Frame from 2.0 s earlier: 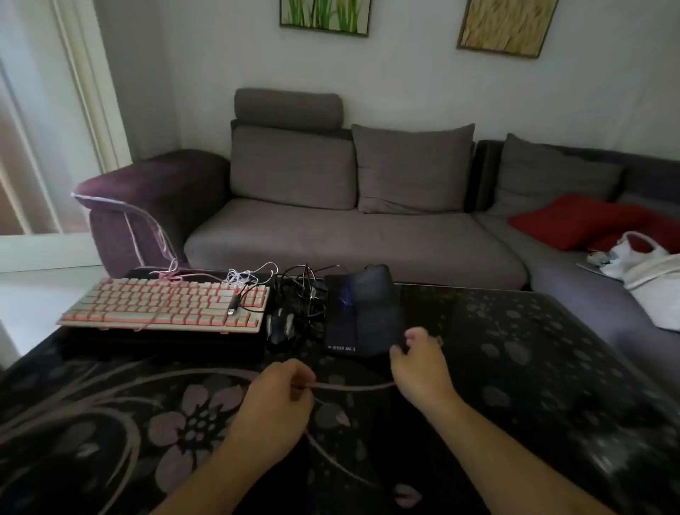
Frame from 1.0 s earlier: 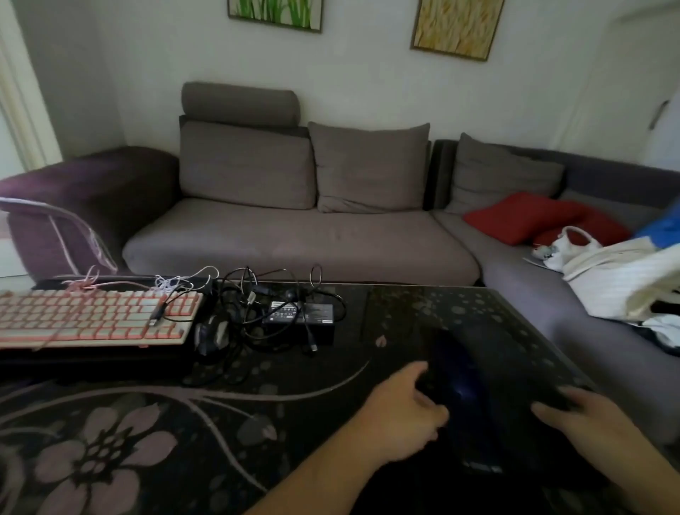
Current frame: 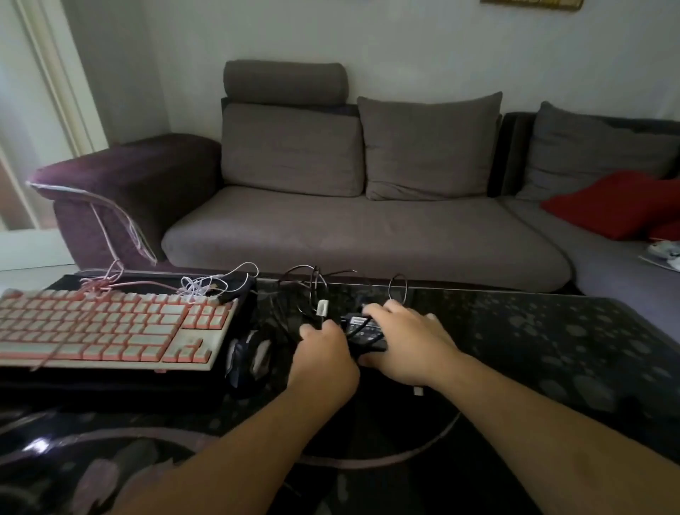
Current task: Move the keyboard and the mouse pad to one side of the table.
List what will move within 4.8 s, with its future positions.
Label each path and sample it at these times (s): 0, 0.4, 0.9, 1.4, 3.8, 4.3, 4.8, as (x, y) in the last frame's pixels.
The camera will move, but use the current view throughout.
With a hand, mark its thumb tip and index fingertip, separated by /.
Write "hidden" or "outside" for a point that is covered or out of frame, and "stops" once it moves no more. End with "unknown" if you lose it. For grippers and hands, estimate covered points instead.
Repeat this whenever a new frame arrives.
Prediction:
black power adapter with cable: (367, 332) (572, 350) (627, 382) stops
black and silver wired mouse: (250, 359) (250, 359) (274, 356) (297, 353) (497, 395) stops
black laptop: (117, 382) (117, 382) (117, 382) (117, 382) (117, 382) (124, 317) (278, 275)
left hand: (346, 355)/(334, 340) (501, 405)/(504, 359) (291, 381)/(273, 322) (273, 395)/(279, 357) outside unknown
right hand: (352, 356)/(360, 305) (573, 400)/(555, 347) (437, 383)/(427, 315) (275, 372)/(304, 333) (109, 389)/(93, 402) (198, 336)/(233, 327) (399, 319)/(417, 286)

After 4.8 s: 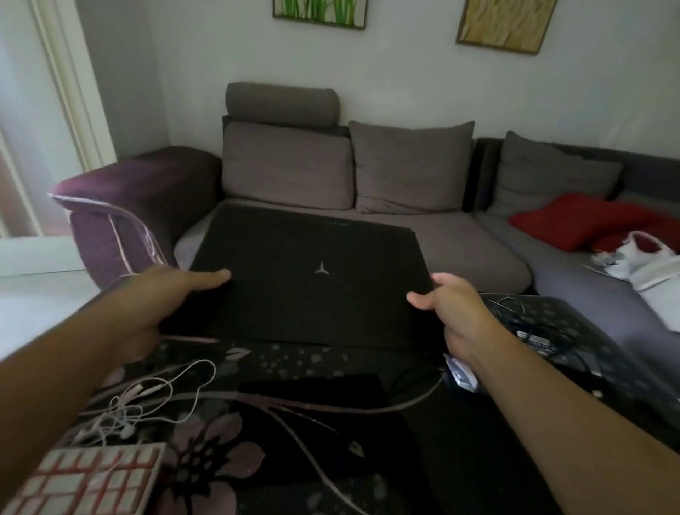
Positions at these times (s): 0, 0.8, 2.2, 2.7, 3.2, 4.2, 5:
black power adapter with cable: (544, 345) (544, 345) (544, 345) (544, 345) (581, 362) (557, 353) (557, 353)
black laptop: (317, 276) (333, 381) hidden hidden (329, 395) (351, 393) (354, 381)
left hand: (240, 290)/(234, 296) (254, 381)/(236, 391) unknown
right hand: (405, 305)/(415, 284) (414, 392)/(435, 372) (417, 385)/(403, 354) (467, 374)/(457, 361) (517, 369)/(534, 337) (436, 381)/(447, 381) (436, 376)/(451, 356)

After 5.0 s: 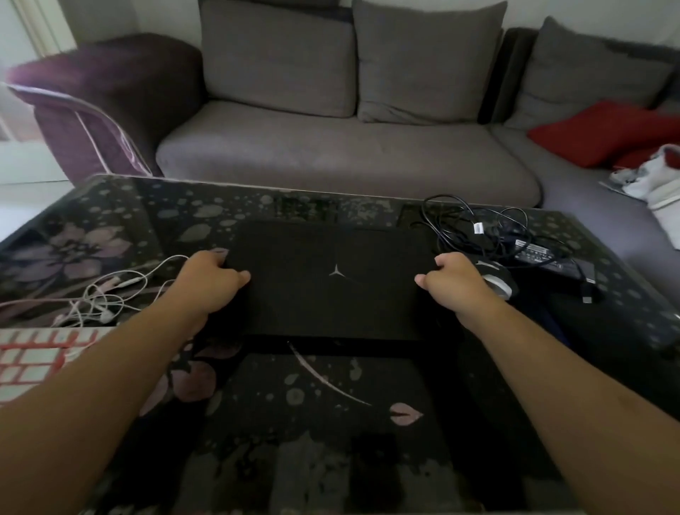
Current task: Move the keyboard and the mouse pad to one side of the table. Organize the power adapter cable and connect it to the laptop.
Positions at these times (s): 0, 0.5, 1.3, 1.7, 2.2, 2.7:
black power adapter with cable: (550, 260) (550, 260) (550, 260) (551, 258) (608, 193) outside
black laptop: (336, 278) (331, 275) (319, 285) (341, 275) stops
left hand: (249, 273)/(235, 261) (242, 270)/(223, 251) (225, 283)/(206, 261) (404, 275)/(427, 254) (475, 264)/(503, 250) (574, 192)/(583, 182)
right hand: (421, 277)/(440, 260) (422, 280)/(434, 260) (456, 276)/(447, 263) (556, 292)/(574, 265) (593, 211)/(602, 204) outside

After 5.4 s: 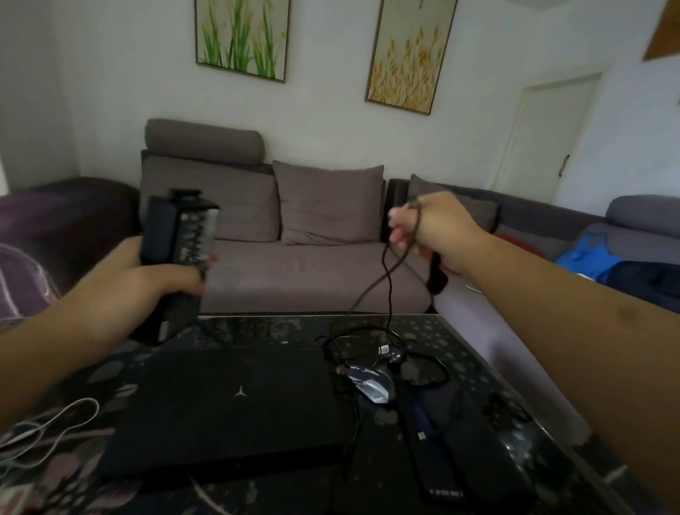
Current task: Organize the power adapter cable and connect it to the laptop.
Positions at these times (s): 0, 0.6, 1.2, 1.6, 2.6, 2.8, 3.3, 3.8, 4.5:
black power adapter with cable: (178, 265) (248, 206) (212, 278) (306, 282) (328, 286) (312, 273) (333, 278) (384, 284) (370, 313)
left hand: (215, 292)/(213, 271) (271, 220)/(290, 194) (265, 281)/(250, 275) (336, 276)/(335, 268) (364, 290)/(405, 293) (346, 277)/(387, 278) (360, 292)/(361, 278) (418, 295)/(426, 277) (386, 324)/(399, 306)
right hand: (394, 215)/(395, 232) (339, 361)/(327, 357) (466, 250)/(470, 276) (331, 217)/(327, 236) (359, 303)/(355, 317) (424, 267)/(419, 293) (574, 285)/(579, 292) (531, 300)/(524, 312) (504, 282)/(490, 302)

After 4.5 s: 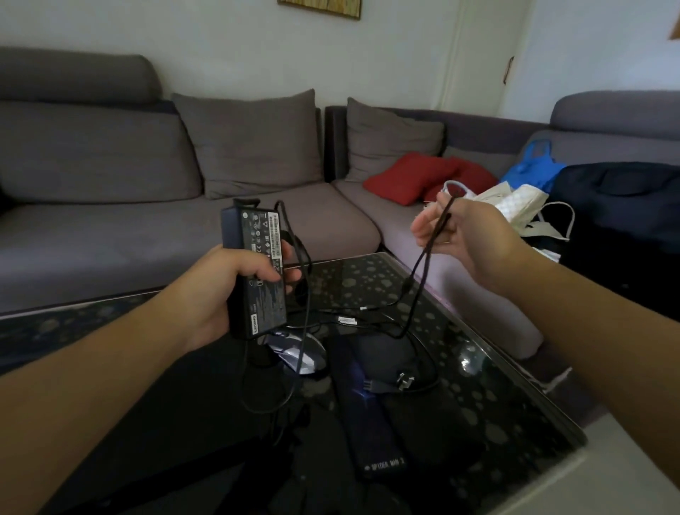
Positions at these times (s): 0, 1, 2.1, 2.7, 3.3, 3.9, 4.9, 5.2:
black power adapter with cable: (255, 271) (328, 227) (354, 282) (355, 269) (347, 275) (345, 266) (347, 276) (355, 238)
left hand: (275, 283)/(295, 255) (340, 197)/(315, 186) (253, 236)/(258, 223) (359, 214)/(357, 195) (236, 192)/(258, 204) (174, 220)/(195, 232) (170, 233)/(192, 238) (173, 224)/(195, 229)
right hand: (435, 200)/(418, 229) (338, 282)/(359, 248) (414, 230)/(416, 238) (290, 137)/(295, 127) (350, 227)/(352, 246) (439, 213)/(444, 213) (329, 264)/(348, 278) (366, 236)/(352, 234)

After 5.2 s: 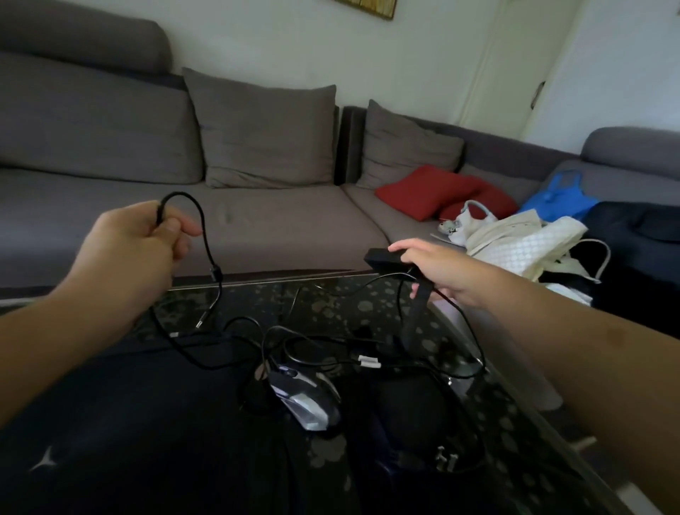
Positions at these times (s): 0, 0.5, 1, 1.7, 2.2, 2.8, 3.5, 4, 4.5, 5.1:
black power adapter with cable: (397, 262) (376, 288) (373, 306) (384, 314) (325, 303) (314, 322) (159, 375) outside hidden outside
black laptop: (74, 451) (74, 451) (74, 451) (74, 451) (85, 455) (90, 451) outside outside outside outside
left hand: (168, 218)/(196, 229) (164, 210)/(194, 223) (157, 225)/(184, 237) (109, 261)/(142, 281) outside outside outside unknown
right hand: (403, 259)/(386, 254) (396, 308)/(392, 263) (408, 324)/(417, 325) (252, 254)/(237, 235) (132, 272)/(143, 295) (107, 328)/(98, 339) outside outside unknown

